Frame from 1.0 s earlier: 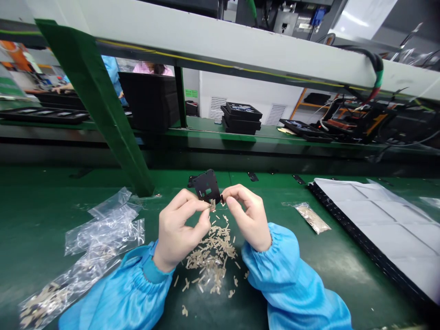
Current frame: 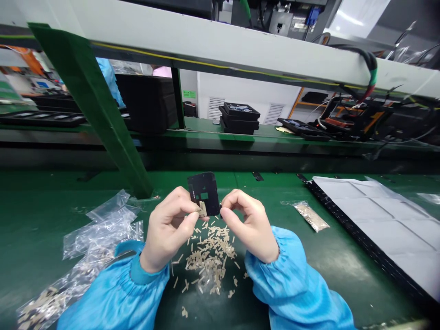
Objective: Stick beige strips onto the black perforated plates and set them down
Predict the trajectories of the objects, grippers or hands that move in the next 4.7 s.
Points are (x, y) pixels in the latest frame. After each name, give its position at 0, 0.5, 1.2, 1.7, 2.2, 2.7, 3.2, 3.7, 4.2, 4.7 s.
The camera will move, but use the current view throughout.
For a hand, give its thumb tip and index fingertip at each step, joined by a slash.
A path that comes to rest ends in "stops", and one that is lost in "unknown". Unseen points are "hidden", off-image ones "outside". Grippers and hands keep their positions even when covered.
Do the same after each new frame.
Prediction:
black perforated plate: (204, 193) (205, 196) (205, 200) (210, 200) (212, 202) (211, 201) (214, 202) (209, 203) (214, 207) (213, 203)
left hand: (196, 211)/(199, 222) (195, 211)/(197, 223) (193, 211)/(195, 224) (198, 208)/(198, 223) (204, 210)/(199, 221) (206, 206)/(201, 215) (205, 210)/(201, 219) (200, 215)/(201, 229) (204, 214)/(200, 229) (205, 208)/(203, 218)
right hand: (222, 208)/(226, 217) (221, 211)/(226, 221) (215, 219)/(223, 226) (216, 218)/(223, 224) (218, 220)/(223, 226) (217, 217)/(221, 220) (205, 230)/(217, 215) (222, 225)/(227, 239) (202, 238)/(224, 244) (211, 226)/(220, 238)

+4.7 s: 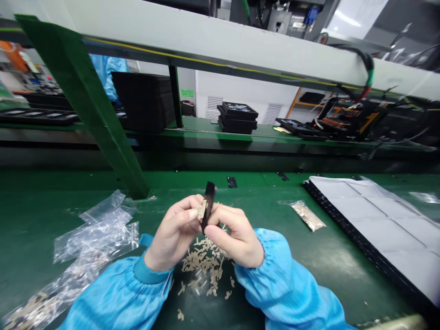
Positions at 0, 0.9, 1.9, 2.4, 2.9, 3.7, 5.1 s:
black perforated plate: (208, 204) hidden (258, 177) stops
black perforated plate: (232, 182) (242, 176) (204, 182) (208, 185) (210, 188) (211, 189) (205, 189)
small bunch of beige strips: (202, 211) (191, 187) (204, 198) (205, 204) (206, 206) (206, 207) (199, 200)
left hand: (201, 209)/(198, 219) (192, 189)/(192, 192) (201, 202)/(206, 206) (201, 203)/(204, 211) (202, 206)/(205, 213) (202, 207)/(204, 215) (194, 203)/(195, 213)
right hand: (206, 228)/(215, 239) (231, 180)/(234, 177) (209, 201)/(207, 203) (209, 202)/(206, 206) (209, 202)/(207, 209) (210, 203)/(210, 211) (214, 204)/(213, 213)

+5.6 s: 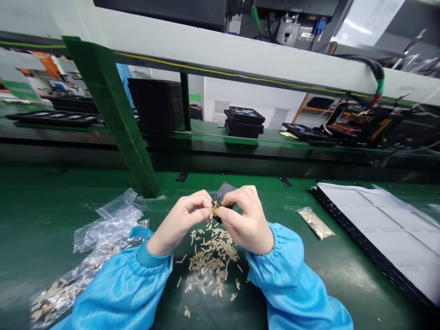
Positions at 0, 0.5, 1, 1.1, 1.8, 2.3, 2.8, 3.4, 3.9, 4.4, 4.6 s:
black perforated plate: (223, 196) (224, 196) (212, 183) (211, 183) (215, 190) (216, 191) (214, 189) (212, 191) (214, 194) (216, 195) (217, 194)
small bunch of beige strips: (214, 211) (215, 210) (210, 197) (212, 199) (218, 209) (216, 210) (213, 207) (207, 206) stops
left hand: (211, 210)/(207, 221) (213, 209)/(210, 221) (206, 200)/(210, 209) (207, 203)/(212, 211) (211, 212)/(218, 215) (210, 213)/(217, 217) (207, 211)/(212, 218) (203, 209)/(205, 220) (204, 211)/(206, 222) stops
right hand: (225, 208)/(217, 213) (225, 208)/(218, 215) (230, 200)/(230, 204) (230, 199)/(230, 204) (229, 202)/(231, 207) (226, 201)/(230, 206) (227, 204)/(230, 207) (230, 208)/(232, 208) (225, 212)/(231, 217) stops

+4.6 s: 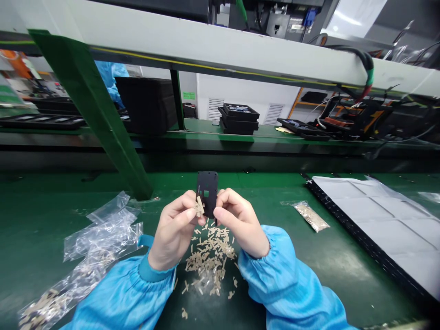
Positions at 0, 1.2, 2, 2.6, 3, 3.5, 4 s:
black perforated plate: (207, 194) (208, 196) (235, 186) (255, 179) stops
black perforated plate: (179, 177) (179, 177) (179, 177) (230, 173) (187, 176) (195, 184) (201, 187)
small bunch of beige strips: (199, 207) (202, 209) (189, 186) (192, 186) (201, 189) (205, 199) (206, 205)
left hand: (197, 210)/(198, 221) (200, 209)/(198, 219) (189, 191)/(191, 195) (189, 189)/(191, 196) (199, 192)/(201, 198) (201, 202)/(206, 208) (203, 204)/(208, 208)
right hand: (215, 210)/(220, 215) (204, 218)/(213, 208) (235, 182)/(237, 183) (224, 175)/(227, 172) (208, 182)/(207, 192) (209, 201)/(206, 202) (209, 202)/(208, 206)

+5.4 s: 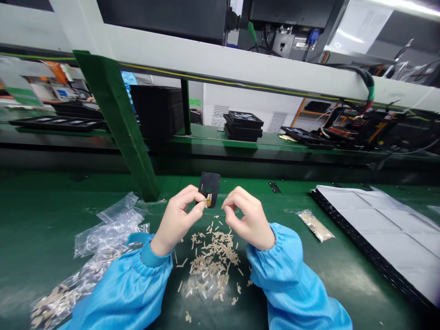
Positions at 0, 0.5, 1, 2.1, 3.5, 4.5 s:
black perforated plate: (209, 189) (207, 188) (217, 195) (219, 197) (206, 187) (214, 195)
small bunch of beige strips: (208, 200) (207, 199) (213, 210) (216, 209) (212, 201) (215, 208)
left hand: (203, 202)/(205, 211) (203, 201)/(204, 210) (208, 207)/(206, 219) (212, 209)/(212, 219) (205, 206)/(210, 212) (208, 211)/(213, 217)
right hand: (226, 206)/(224, 215) (222, 205)/(220, 211) (225, 210)/(215, 214) (224, 208)/(218, 215) (223, 202)/(224, 208) (221, 205)/(225, 210)

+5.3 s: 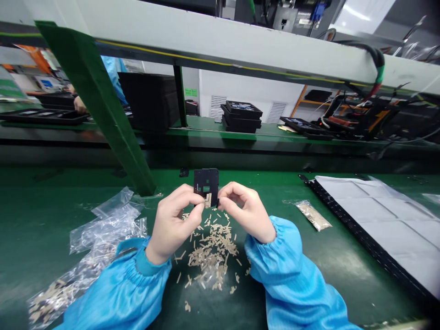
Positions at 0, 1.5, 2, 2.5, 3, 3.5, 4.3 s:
black perforated plate: (206, 187) (207, 197) (213, 198) (212, 199) (211, 197) (210, 197) (208, 202)
small bunch of beige strips: (208, 201) (200, 208) (204, 206) (205, 206) (205, 203) (205, 203) (198, 213)
left hand: (201, 203)/(204, 212) (198, 209)/(197, 220) (200, 207)/(198, 216) (204, 205)/(201, 215) (204, 202)/(201, 210) (204, 203)/(202, 210) (195, 212)/(193, 225)
right hand: (219, 200)/(221, 205) (220, 205)/(222, 210) (210, 218)/(219, 224) (212, 216)/(220, 223) (211, 213)/(218, 217) (206, 217)/(214, 214) (220, 223)/(214, 233)

